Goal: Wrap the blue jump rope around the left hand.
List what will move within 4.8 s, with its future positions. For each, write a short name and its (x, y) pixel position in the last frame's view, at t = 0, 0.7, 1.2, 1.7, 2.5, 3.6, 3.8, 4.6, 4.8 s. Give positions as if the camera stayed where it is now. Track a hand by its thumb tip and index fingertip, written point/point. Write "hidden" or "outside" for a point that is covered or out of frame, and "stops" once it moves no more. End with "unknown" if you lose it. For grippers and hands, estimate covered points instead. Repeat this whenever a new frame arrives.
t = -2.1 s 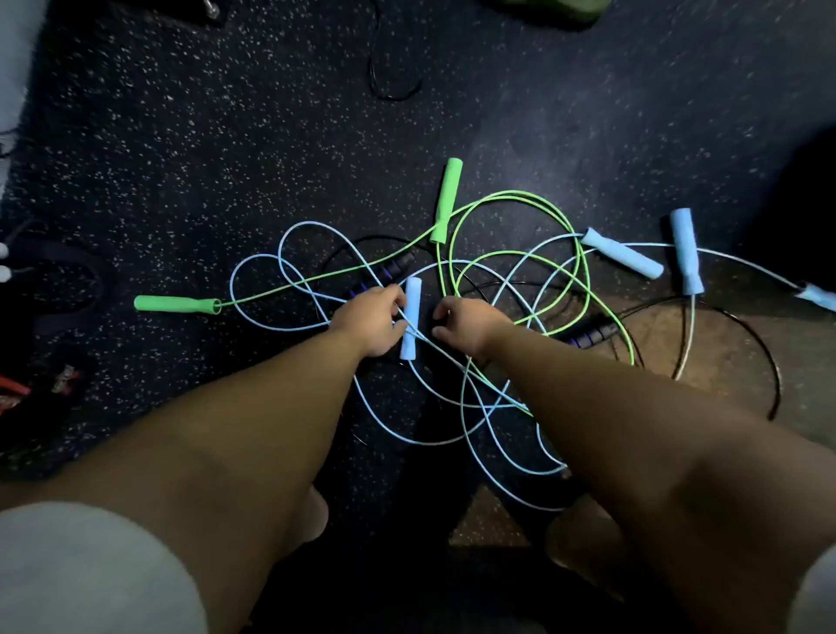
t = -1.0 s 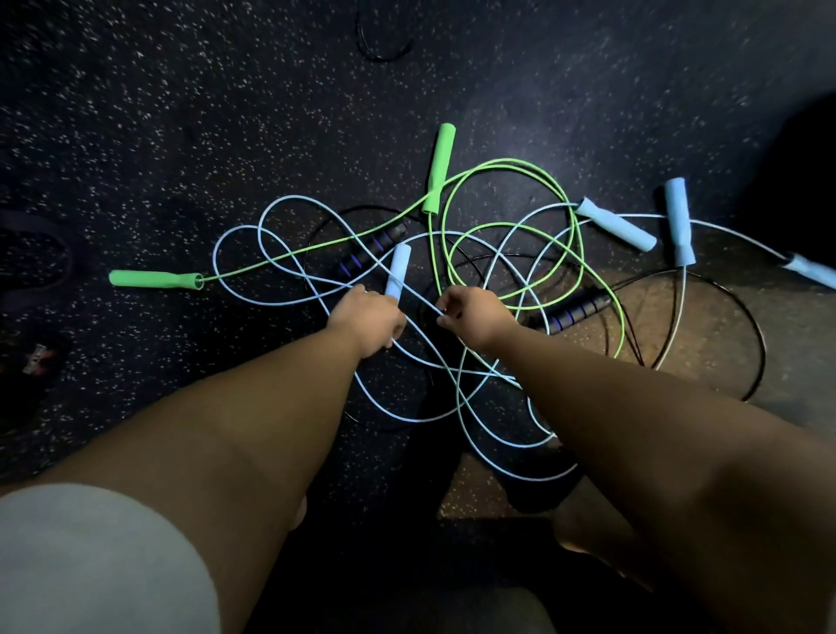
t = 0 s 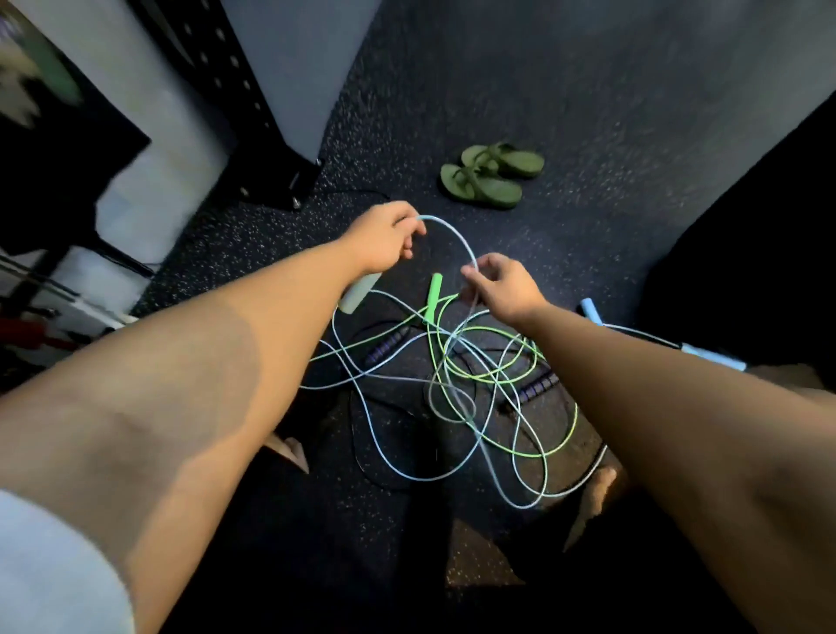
light blue jump rope: (468, 314) (455, 358) (455, 355) (444, 353) (462, 340) (458, 327) (484, 335) (475, 361) (447, 345)
left hand: (407, 218)/(418, 233) (438, 222)/(460, 250) (450, 189)/(485, 193) (423, 181)/(458, 168) (469, 221)/(513, 240) (459, 211)/(511, 248) (479, 221)/(529, 272) (444, 236)/(502, 288) (421, 216)/(492, 248)
right hand: (465, 269)/(469, 282) (456, 210)/(455, 205) (469, 213)/(456, 215) (449, 265)/(469, 283) (488, 205)/(506, 234) (473, 257)/(474, 269) (483, 250)/(498, 267) (471, 243)/(481, 284) (471, 240)/(471, 277)

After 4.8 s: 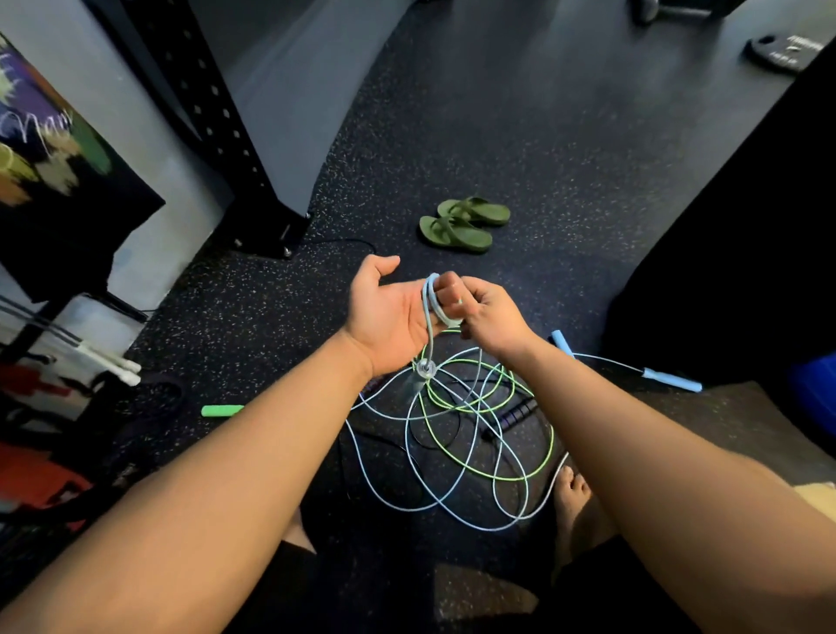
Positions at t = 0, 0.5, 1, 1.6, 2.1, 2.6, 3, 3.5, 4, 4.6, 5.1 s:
light blue jump rope: (428, 366) (408, 338) (408, 364) (420, 338) (408, 298) (440, 342) (439, 310) (423, 285) (433, 323) (449, 299) (432, 294)
left hand: (403, 261)/(460, 284) (376, 234)/(420, 249) (415, 276)/(435, 347) (366, 215)/(441, 245) (361, 216)/(403, 254) (427, 246)/(473, 323) (389, 212)/(474, 278) (314, 193)/(407, 222) (416, 245)/(463, 298) (390, 213)/(462, 263) (347, 208)/(414, 234)
right hand: (445, 279)/(447, 310) (424, 326)/(429, 336) (427, 297)/(444, 289) (442, 308)/(450, 331) (421, 315)/(439, 331) (444, 292)/(458, 295) (458, 264)/(470, 285) (439, 310)/(437, 335) (439, 285)/(453, 311) (466, 268)/(474, 294) (443, 322)/(445, 341)

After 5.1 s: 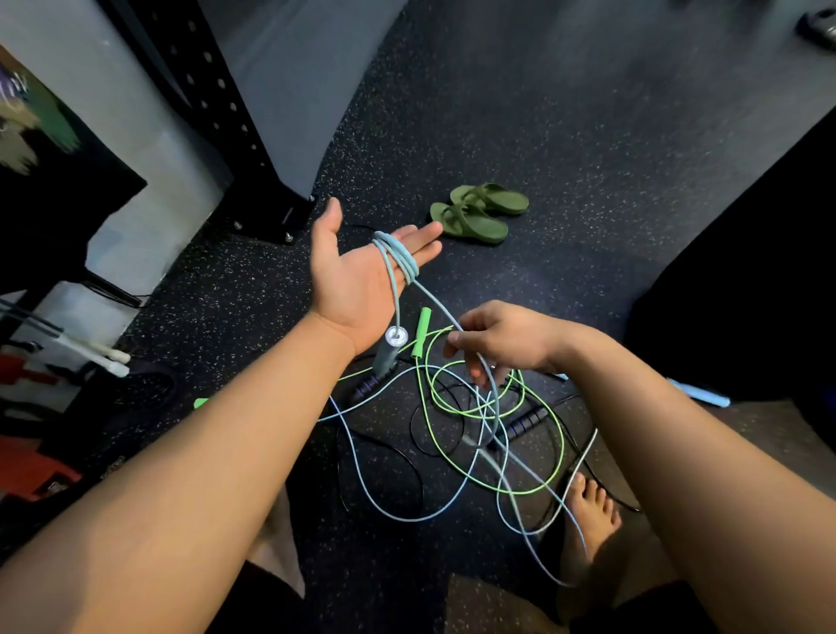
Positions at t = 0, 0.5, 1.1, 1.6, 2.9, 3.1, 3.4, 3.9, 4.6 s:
light blue jump rope: (438, 303) (443, 339) (446, 308) (420, 293) (429, 279) (415, 270) (413, 290) (447, 347) (410, 271)
left hand: (339, 201)/(419, 232) (428, 250)/(479, 333) (345, 201)/(452, 264) (319, 193)/(419, 235) (314, 196)/(440, 236) (299, 199)/(425, 223) (340, 207)/(428, 256) (425, 238)/(480, 359) (296, 196)/(419, 223)
right hand: (449, 334)/(451, 355) (446, 308)/(466, 325) (464, 273)/(475, 308) (442, 342)/(439, 353) (461, 321)/(464, 339) (456, 346)/(458, 366) (446, 322)/(462, 336) (458, 305)/(469, 298) (451, 333)/(453, 355)

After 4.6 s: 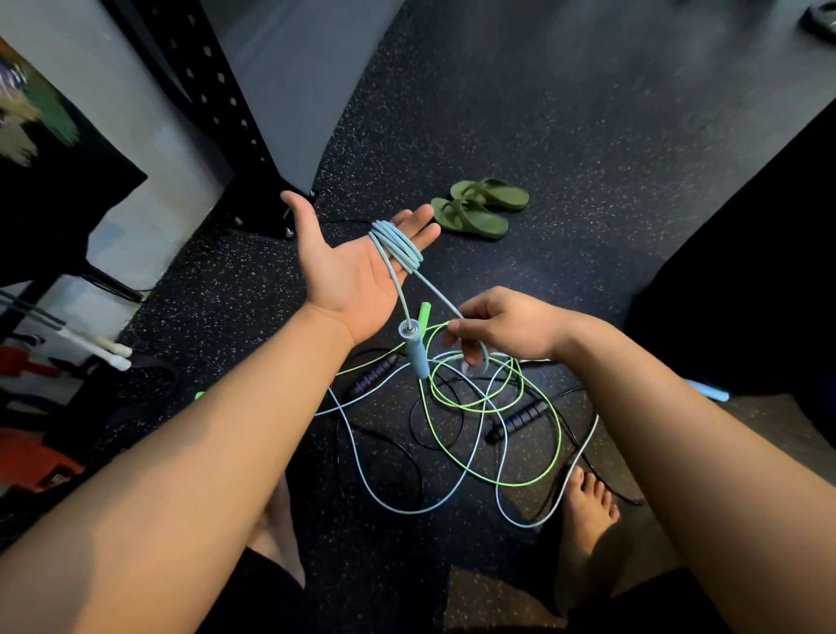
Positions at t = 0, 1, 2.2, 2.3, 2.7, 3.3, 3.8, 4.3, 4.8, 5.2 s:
light blue jump rope: (408, 261) (447, 312) (444, 327) (445, 327) (443, 292) (392, 260) (445, 336) (423, 272) (391, 271) (436, 335)
left hand: (294, 186)/(416, 213) (365, 195)/(454, 289) (425, 228)/(479, 344) (421, 221)/(476, 340) (342, 187)/(456, 264) (304, 187)/(401, 224) (427, 227)/(481, 348) (315, 182)/(443, 229) (318, 193)/(398, 234) (421, 222)/(470, 351)
right hand: (449, 323)/(451, 345) (471, 268)/(494, 305) (458, 286)/(491, 298) (460, 283)/(492, 297) (462, 280)/(477, 315) (448, 303)/(451, 316) (459, 292)/(462, 286) (468, 320)/(472, 332) (447, 309)/(450, 322) (452, 292)/(464, 295)

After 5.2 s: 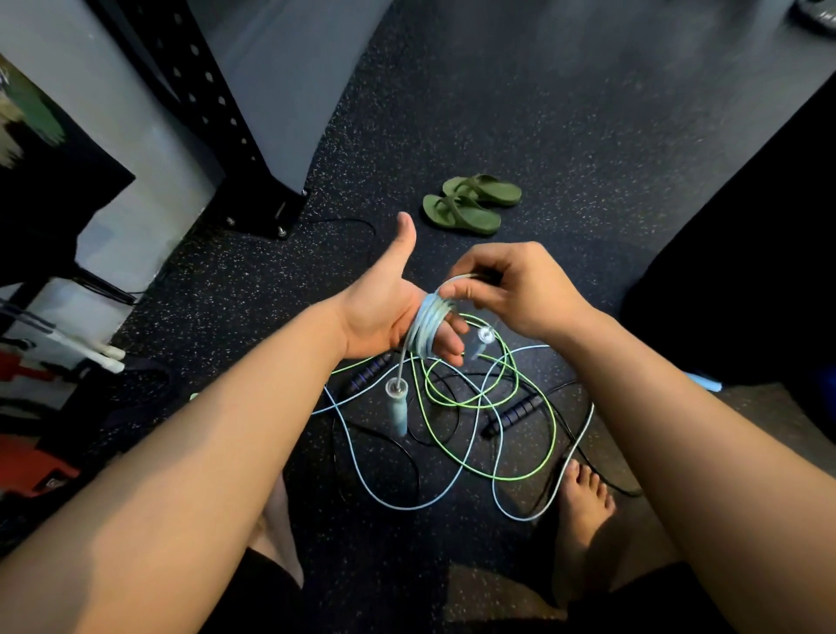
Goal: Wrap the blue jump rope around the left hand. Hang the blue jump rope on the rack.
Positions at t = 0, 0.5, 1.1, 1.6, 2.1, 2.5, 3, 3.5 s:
light blue jump rope: (426, 329) (416, 275) (384, 271) (432, 336) (429, 320) (387, 297) (52, 389) outside
left hand: (408, 217)/(460, 345) (298, 173)/(421, 237) (332, 191)/(411, 249) (415, 219)/(450, 349) (385, 198)/(433, 321) (322, 177)/(390, 287) (94, 331)/(147, 325) outside
right hand: (441, 286)/(453, 289) (457, 316)/(465, 333) (433, 312)/(424, 320) (446, 296)/(455, 300) (435, 284)/(423, 293) (387, 259)/(398, 268) (137, 318)/(147, 312) outside

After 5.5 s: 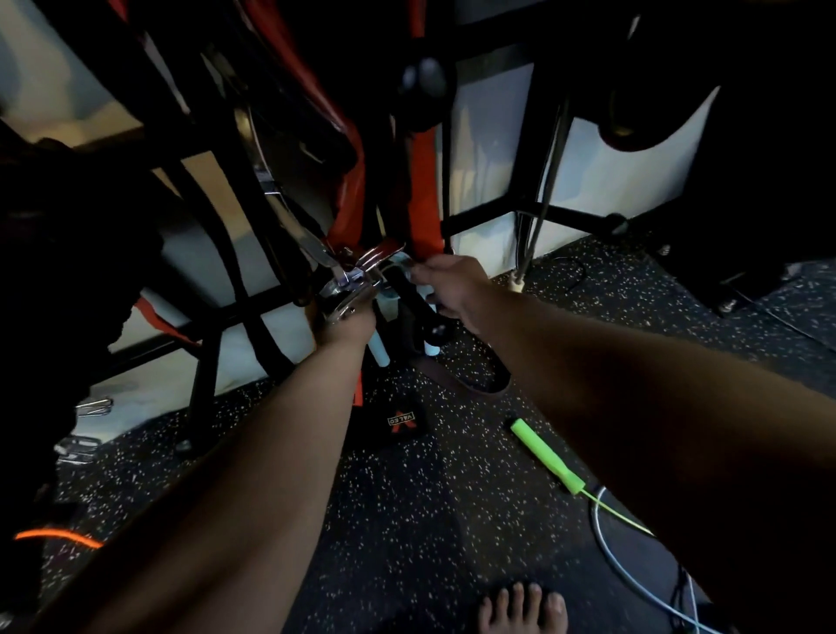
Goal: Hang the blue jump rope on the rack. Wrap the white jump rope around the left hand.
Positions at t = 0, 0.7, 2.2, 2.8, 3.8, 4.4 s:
pale blue-white jump rope: (620, 565) (620, 565) (620, 565) outside outside outside
left hand: (374, 291)/(367, 297) (600, 474)/(583, 481) outside outside unknown
right hand: (414, 273)/(419, 272) (685, 504)/(671, 513) outside outside unknown

